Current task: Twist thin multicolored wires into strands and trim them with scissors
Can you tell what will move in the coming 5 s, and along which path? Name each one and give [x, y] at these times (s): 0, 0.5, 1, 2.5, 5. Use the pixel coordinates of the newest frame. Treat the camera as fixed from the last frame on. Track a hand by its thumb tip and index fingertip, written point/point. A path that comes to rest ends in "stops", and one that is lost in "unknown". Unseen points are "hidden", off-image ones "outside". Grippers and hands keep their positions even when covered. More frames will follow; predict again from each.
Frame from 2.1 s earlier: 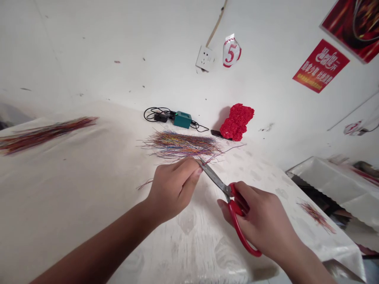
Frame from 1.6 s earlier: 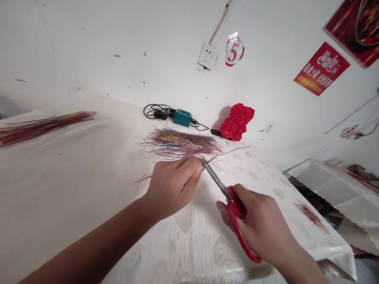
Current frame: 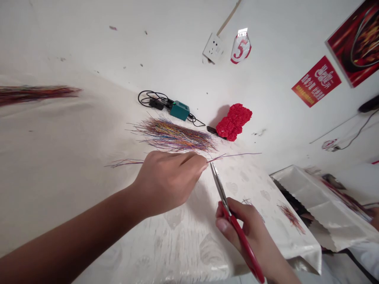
right hand: [216, 218]/[223, 227] [212, 216]/[221, 222] [212, 216]/[226, 225] [212, 214]/[213, 224] [163, 181]/[158, 169]

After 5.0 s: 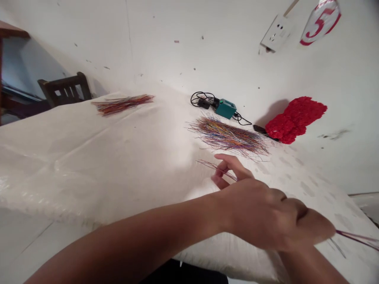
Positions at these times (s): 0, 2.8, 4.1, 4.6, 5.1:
small strand of thin colored wires: hidden [324, 127] [288, 144] [286, 143] [290, 125]
right hand: [225, 174]/[219, 163] [239, 168]/[231, 177] [219, 175]/[225, 184] stops

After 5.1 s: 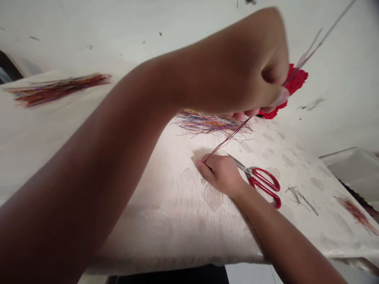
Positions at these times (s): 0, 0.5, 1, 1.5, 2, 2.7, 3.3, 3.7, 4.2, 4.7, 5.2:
small strand of thin colored wires: [272, 95] [261, 116] [263, 118] [238, 116] [243, 109] [248, 107] [255, 102] [267, 99] [339, 64] [258, 183] [279, 257]
right hand: [197, 162]/[207, 173] [204, 158]/[215, 169] [206, 157]/[216, 168] [206, 157]/[220, 169] [206, 156]/[219, 170] [206, 155]/[218, 169] [205, 156]/[218, 169] [201, 159]/[212, 169] [218, 160]/[222, 142] [280, 201]/[272, 201] [305, 275]/outside

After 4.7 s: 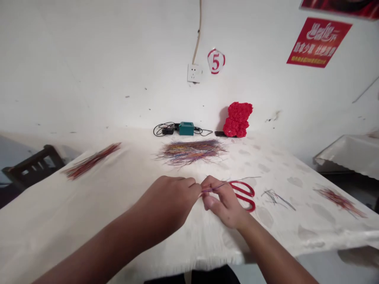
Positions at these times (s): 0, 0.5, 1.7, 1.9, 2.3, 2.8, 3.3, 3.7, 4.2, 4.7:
red-handled scissors: [236, 191] [236, 191] [236, 191] [236, 191] [236, 191] [236, 191] [231, 190] [250, 172] [235, 210] [225, 216]
small strand of thin colored wires: [195, 192] [203, 226] [199, 220] [199, 219] [190, 211] [194, 204] [191, 191] [187, 188] [182, 182] [180, 182]
left hand: [185, 196]/[187, 206] [184, 230]/[188, 249] [210, 220]/[209, 229] [209, 220]/[209, 228] [201, 218]/[196, 230] [193, 209]/[194, 220] [195, 193]/[191, 202] [192, 188]/[191, 195] [186, 182]/[185, 189] [182, 181]/[183, 189]
right hand: [204, 198]/[203, 200] [210, 230]/[218, 242] [218, 218]/[225, 236] [218, 217]/[224, 236] [217, 214]/[223, 230] [237, 208]/[227, 204] [239, 196]/[235, 186] [245, 186]/[242, 182] [223, 223]/[214, 216] [203, 218]/[215, 222]

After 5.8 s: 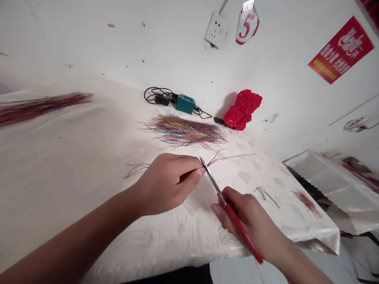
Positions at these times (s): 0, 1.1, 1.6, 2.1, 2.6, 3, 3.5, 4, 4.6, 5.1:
red-handled scissors: [227, 207] [245, 222] [254, 230] [260, 235] [261, 241] [262, 245] [263, 254] [251, 230] [253, 235] [247, 238]
small strand of thin colored wires: [191, 168] [205, 174] [213, 182] [210, 191] [209, 193] [209, 195] [211, 198] [219, 187] [212, 190] [204, 193]
left hand: [199, 171]/[187, 184] [222, 178]/[210, 189] [234, 188]/[222, 196] [229, 195]/[224, 203] [226, 202]/[218, 201] [228, 204]/[219, 204] [232, 206]/[224, 203] [238, 193]/[227, 194] [230, 196]/[221, 197] [220, 203]/[213, 201]
right hand: [212, 211]/[230, 216] [231, 221]/[251, 235] [244, 232]/[260, 248] [250, 236]/[268, 264] [248, 240]/[278, 277] [247, 243]/[279, 283] [249, 249]/outside [238, 236]/[246, 259] [240, 240]/[265, 276] [231, 234]/[264, 273]

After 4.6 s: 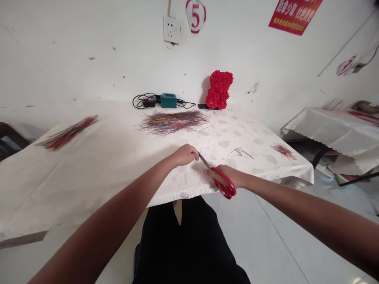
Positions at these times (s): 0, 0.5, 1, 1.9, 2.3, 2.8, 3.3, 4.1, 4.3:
small strand of thin colored wires: [190, 155] [187, 160] [189, 160] [191, 160] [191, 161] stops
left hand: [203, 156]/[199, 159] [199, 163]/[196, 164] [200, 162]/[196, 164] [202, 158]/[198, 163] [199, 158]/[198, 164] [201, 161]/[197, 165] [193, 160]/[195, 167] stops

